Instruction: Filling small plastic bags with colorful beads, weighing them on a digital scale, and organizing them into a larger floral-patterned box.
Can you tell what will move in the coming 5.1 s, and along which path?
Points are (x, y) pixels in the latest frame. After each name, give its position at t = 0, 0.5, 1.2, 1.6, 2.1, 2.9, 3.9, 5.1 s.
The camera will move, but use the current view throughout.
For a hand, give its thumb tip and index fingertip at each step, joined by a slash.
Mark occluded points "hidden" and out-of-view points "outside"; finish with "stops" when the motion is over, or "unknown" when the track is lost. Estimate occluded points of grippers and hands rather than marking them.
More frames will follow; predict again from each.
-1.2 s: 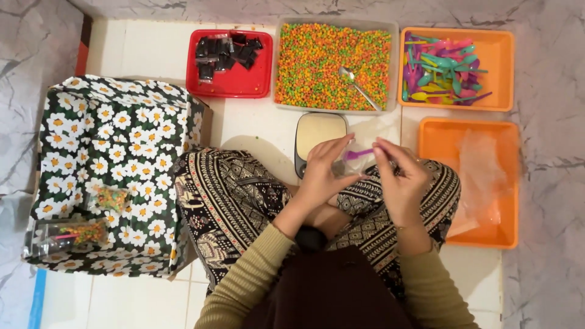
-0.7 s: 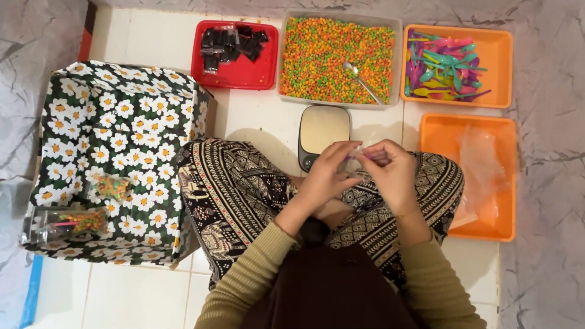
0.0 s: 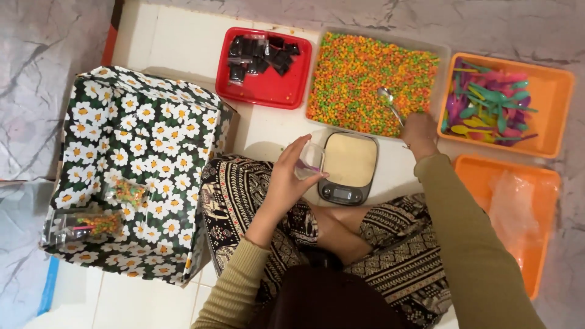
small clear plastic bag: (310, 162) (311, 139) (318, 102) (326, 99) (300, 100) (332, 99) (326, 103) (351, 137)
purple plastic spoon: (309, 168) (308, 144) (314, 112) (326, 107) (299, 110) (331, 108) (323, 112) hidden
metal spoon: (393, 107) (391, 88) (383, 79) (350, 83) (352, 84) (370, 81) (375, 116) (402, 135)
left hand: (329, 176)/(311, 135) (329, 152)/(309, 110) (326, 121)/(314, 85) (337, 114)/(319, 81) (312, 118)/(292, 86) (343, 113)/(323, 81) (338, 120)/(321, 84) (368, 157)/(353, 117)
right hand: (408, 129)/(412, 127) (401, 83)/(395, 95) (410, 67)/(405, 77) (363, 69)/(360, 85) (365, 77)/(357, 88) (394, 66)/(384, 78) (398, 109)/(390, 115) (424, 129)/(441, 119)

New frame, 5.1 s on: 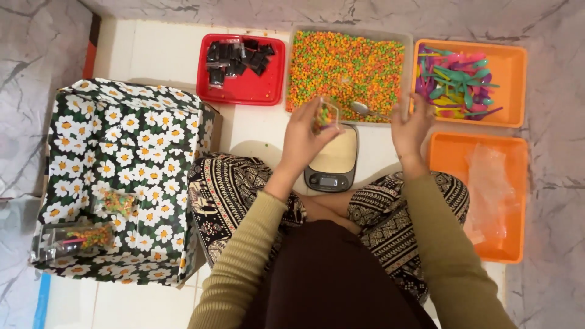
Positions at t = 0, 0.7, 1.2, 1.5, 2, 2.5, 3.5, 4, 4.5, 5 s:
small clear plastic bag: (325, 115) (336, 146) (337, 147) (342, 143) (308, 104) (303, 91) (305, 89) (308, 92) (317, 124) (329, 155)
metal spoon: (375, 112) (339, 125) (339, 125) (339, 125) (363, 104) (364, 96) (360, 63) (363, 75) (353, 117) (353, 117)
left hand: (343, 133)/(324, 96) (313, 157)/(323, 152) (313, 155)/(317, 145) (367, 165)/(339, 110) (320, 119)/(308, 82) (316, 105)/(300, 70) (314, 101)/(298, 72) (321, 103)/(301, 73) (332, 135)/(313, 99) (306, 154)/(310, 149)
right hand: (395, 106)/(410, 94) (364, 142)/(359, 136) (368, 148)/(366, 139) (361, 143)/(354, 134) (379, 112)/(382, 111) (384, 99)/(383, 96) (394, 47)/(385, 57) (389, 74)/(382, 75) (346, 116)/(347, 103) (347, 160)/(348, 155)

